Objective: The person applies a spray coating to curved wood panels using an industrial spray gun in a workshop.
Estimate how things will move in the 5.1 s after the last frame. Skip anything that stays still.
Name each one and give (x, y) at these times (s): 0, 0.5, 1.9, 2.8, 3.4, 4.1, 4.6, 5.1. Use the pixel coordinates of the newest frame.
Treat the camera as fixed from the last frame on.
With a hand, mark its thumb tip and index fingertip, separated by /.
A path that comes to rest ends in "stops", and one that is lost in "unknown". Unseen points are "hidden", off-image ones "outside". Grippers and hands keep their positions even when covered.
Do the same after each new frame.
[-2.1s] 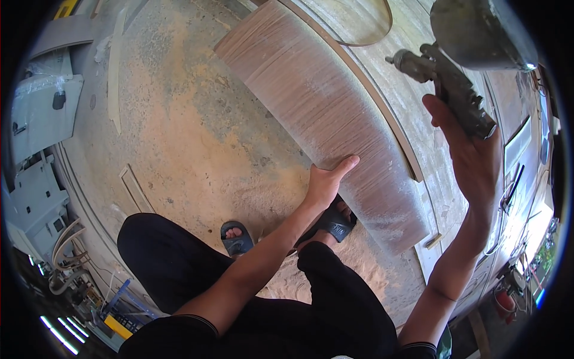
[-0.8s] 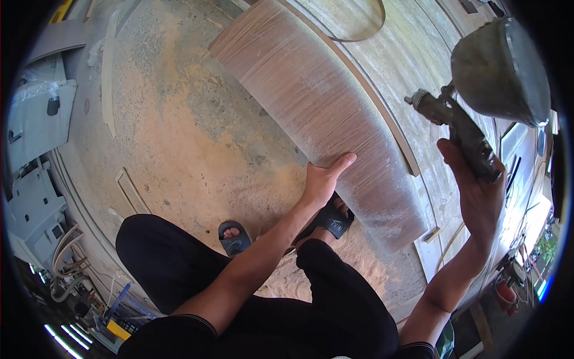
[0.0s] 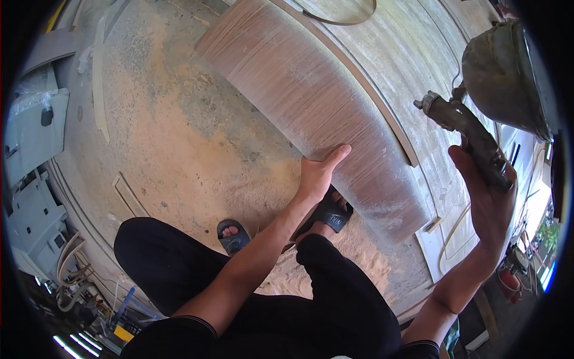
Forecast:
metal spray gun with cup: (480, 103) (479, 117) (491, 147) (484, 165) (494, 175) (485, 179) (473, 178) (499, 163)
wood-grain laminate sheet: (318, 112) (321, 112) (326, 117) (330, 118) (332, 120) (332, 120) (331, 119) (323, 118)
left hand: (347, 148)/(341, 138) (347, 149)/(341, 137) (345, 148)/(339, 136) (345, 149)/(334, 132) (346, 151)/(334, 131) (344, 150)/(331, 130) stops
right hand: (451, 160)/(464, 134) (452, 167)/(464, 154) (467, 196)/(479, 184) (468, 213)/(480, 198) (471, 218)/(482, 212) (466, 224)/(478, 217) (464, 228)/(477, 221) (474, 208)/(484, 191)

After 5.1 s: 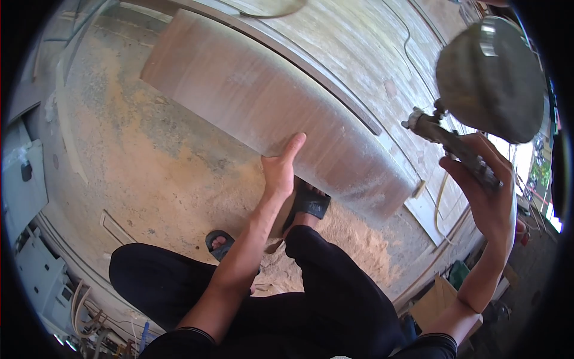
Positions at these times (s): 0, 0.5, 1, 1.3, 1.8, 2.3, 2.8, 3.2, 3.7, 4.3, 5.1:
metal spray gun with cup: (466, 112) (478, 83) outside outside hidden outside outside outside outside outside outside
wood-grain laminate sheet: (280, 111) (196, 113) (168, 113) (103, 67) hidden (116, 41) (124, 38) stops
left hand: (300, 136)/(288, 124) (225, 121)/(226, 115) (198, 107)/(206, 111) (181, 85)/(186, 91) (92, 46)/(107, 53) (137, 45)/(148, 47) (152, 43)/(162, 45) stops
right hand: (449, 165)/(457, 145) (440, 126)/(441, 100) (424, 33)/(413, 35) (379, 1)/(370, 7) unknown

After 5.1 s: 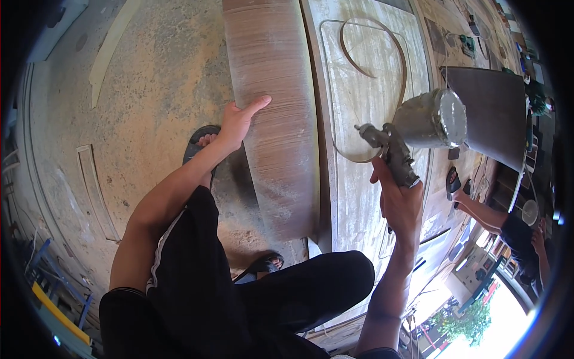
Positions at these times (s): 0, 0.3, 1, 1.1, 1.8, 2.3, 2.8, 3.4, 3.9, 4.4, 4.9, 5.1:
metal spray gun with cup: (409, 135) (403, 156) (433, 172) (436, 175) (438, 223) (467, 258) hidden hidden hidden hidden hidden hidden
wood-grain laminate sheet: (276, 108) (262, 108) (247, 107) (246, 107) (251, 152) stops
curved wood panel with blue tape: (323, 117) (323, 117) (323, 117) (323, 117) (286, 124) (313, 119) (383, 145) (482, 224) (462, 252) (455, 259) stops
left hand: (267, 100)/(267, 97) (249, 104)/(244, 100) (232, 105)/(228, 119) (231, 108)/(221, 124) (295, 10)/(287, 13) outside (521, 234)/(467, 228) unknown
right hand: (379, 161)/(377, 180) (379, 182)/(375, 183) (410, 185)/(402, 177) (413, 188)/(405, 180) (410, 238)/(400, 228) (448, 276)/(442, 261) unknown

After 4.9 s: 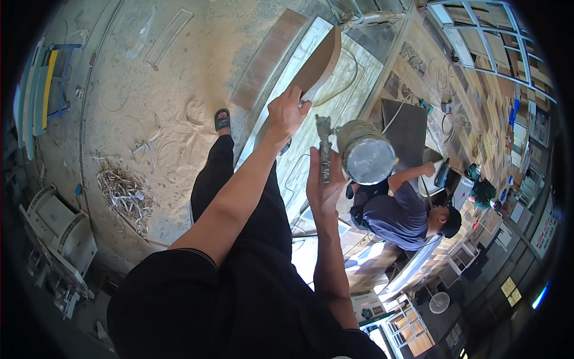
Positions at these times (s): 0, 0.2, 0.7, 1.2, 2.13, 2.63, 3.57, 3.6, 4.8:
metal spray gun with cup: (350, 151) (357, 153) (354, 154) (368, 155) (389, 148) (406, 120) (414, 93) (409, 94) (413, 73)
curved wood panel with blue tape: (309, 76) (308, 76) (307, 78) (305, 77) (305, 83) (307, 87) stops
left hand: (308, 103)/(300, 95) (307, 103)/(299, 96) (308, 104)/(299, 99) (305, 105)/(295, 101) (303, 115)/(293, 111) (305, 117)/(296, 112) (304, 122)/(296, 115) stops
right hand: (315, 150)/(322, 151) (318, 150)/(323, 152) (318, 156)/(322, 158) (325, 156)/(328, 160) (344, 157)/(346, 158) (362, 135)/(359, 145) (374, 107)/(371, 130) (373, 109)/(370, 132) (377, 92)/(377, 120)

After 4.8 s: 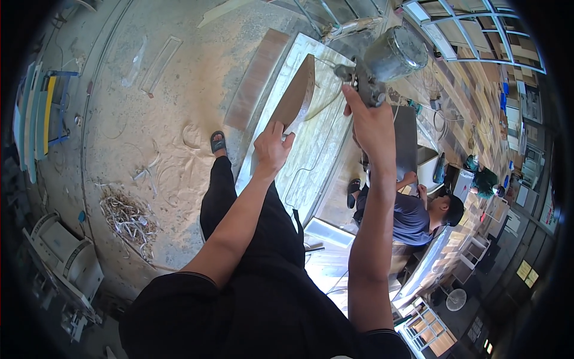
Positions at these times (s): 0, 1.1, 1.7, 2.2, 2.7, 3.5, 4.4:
metal spray gun with cup: (379, 66) (375, 123) (364, 153) (351, 177) (329, 146) (343, 114) (377, 126)
curved wood panel with blue tape: (292, 103) (292, 92) (287, 84) (276, 93) (273, 104) (280, 107) (301, 81)
left hand: (291, 133)/(282, 129) (293, 121)/(284, 116) (288, 116)/(279, 111) (270, 120)/(258, 119) (268, 121)/(257, 119) (273, 119)/(267, 114) (299, 92)/(288, 90)
right hand: (348, 90)/(353, 116) (336, 148)/(341, 149) (328, 169)/(339, 153) (323, 182)/(333, 171) (307, 164)/(319, 152) (332, 127)/(327, 124) (363, 131)/(356, 145)

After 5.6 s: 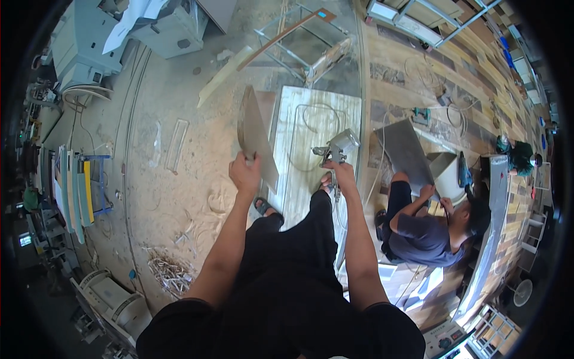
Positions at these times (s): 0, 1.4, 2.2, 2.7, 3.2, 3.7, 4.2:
metal spray gun with cup: (336, 148) (386, 70) (352, 80) (342, 91) (341, 88) (345, 87) (349, 86)
curved wood panel with blue tape: (256, 136) (243, 149) (219, 187) (243, 182) (246, 181) (248, 178) (250, 173)
left hand: (258, 155)/(249, 156) (240, 164)/(231, 167) (206, 202)/(200, 209) (210, 172)/(195, 185) (223, 163)/(200, 185) (229, 160)/(208, 179) (232, 151)/(208, 171)
right hand: (330, 162)/(326, 166) (381, 79)/(376, 83) (356, 86)/(357, 91) (345, 96)/(348, 98) (348, 93)/(347, 98) (353, 94)/(348, 98) (355, 91)/(352, 95)

